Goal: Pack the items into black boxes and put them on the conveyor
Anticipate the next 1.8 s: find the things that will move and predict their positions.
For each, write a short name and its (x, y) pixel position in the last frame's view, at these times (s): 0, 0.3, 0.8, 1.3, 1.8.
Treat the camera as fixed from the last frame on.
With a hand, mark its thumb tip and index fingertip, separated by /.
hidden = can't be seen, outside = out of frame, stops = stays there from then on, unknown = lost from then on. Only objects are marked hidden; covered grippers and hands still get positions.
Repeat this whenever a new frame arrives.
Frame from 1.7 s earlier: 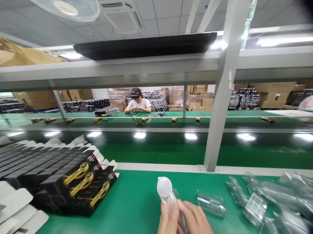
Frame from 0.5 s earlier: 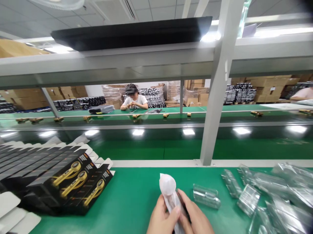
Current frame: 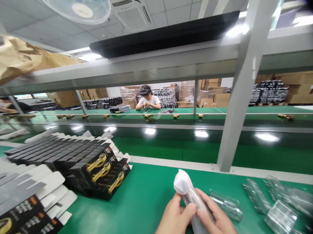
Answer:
white wrapped item in clear tray: (193, 201) (200, 197) (204, 203) (215, 205) (213, 220)
black and gold box: (115, 181) (116, 176) (156, 180) (174, 188) (187, 210)
left hand: (189, 201)/(187, 187) (128, 176)/(128, 166) (154, 183)/(150, 174) (179, 203)/(173, 184) outside/(186, 198)
right hand: (198, 209)/(194, 192) (207, 197)/(203, 187) (210, 197)/(202, 189) (221, 200)/(211, 197) (208, 218)/(200, 210)

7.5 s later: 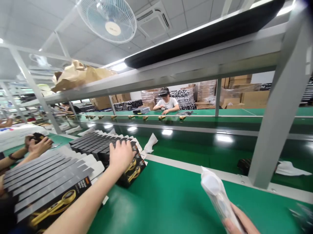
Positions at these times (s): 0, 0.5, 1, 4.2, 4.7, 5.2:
white wrapped item in clear tray: hidden (241, 209) (241, 233) (238, 147) stops
black and gold box: (122, 158) (191, 210) (193, 209) (216, 146) stops
clear plastic tray: hidden hidden (254, 222) (248, 217) (242, 221) (247, 211)
left hand: (136, 152)/(134, 144) (180, 212)/(185, 188) (185, 232)/(184, 200) (193, 178)/(196, 180) (197, 183)/(197, 186) (204, 191)/(201, 193)

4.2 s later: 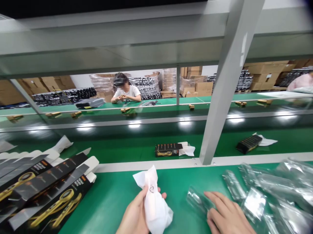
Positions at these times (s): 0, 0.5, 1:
white wrapped item: (154, 200) (152, 203) (156, 207)
clear plastic tray: (200, 202) (195, 211) (199, 199)
left hand: (152, 186)/(156, 186) (156, 191)/(157, 193) (163, 200)/(160, 201)
right hand: (213, 217)/(214, 220) (205, 217)/(205, 227) (208, 210)/(208, 221)

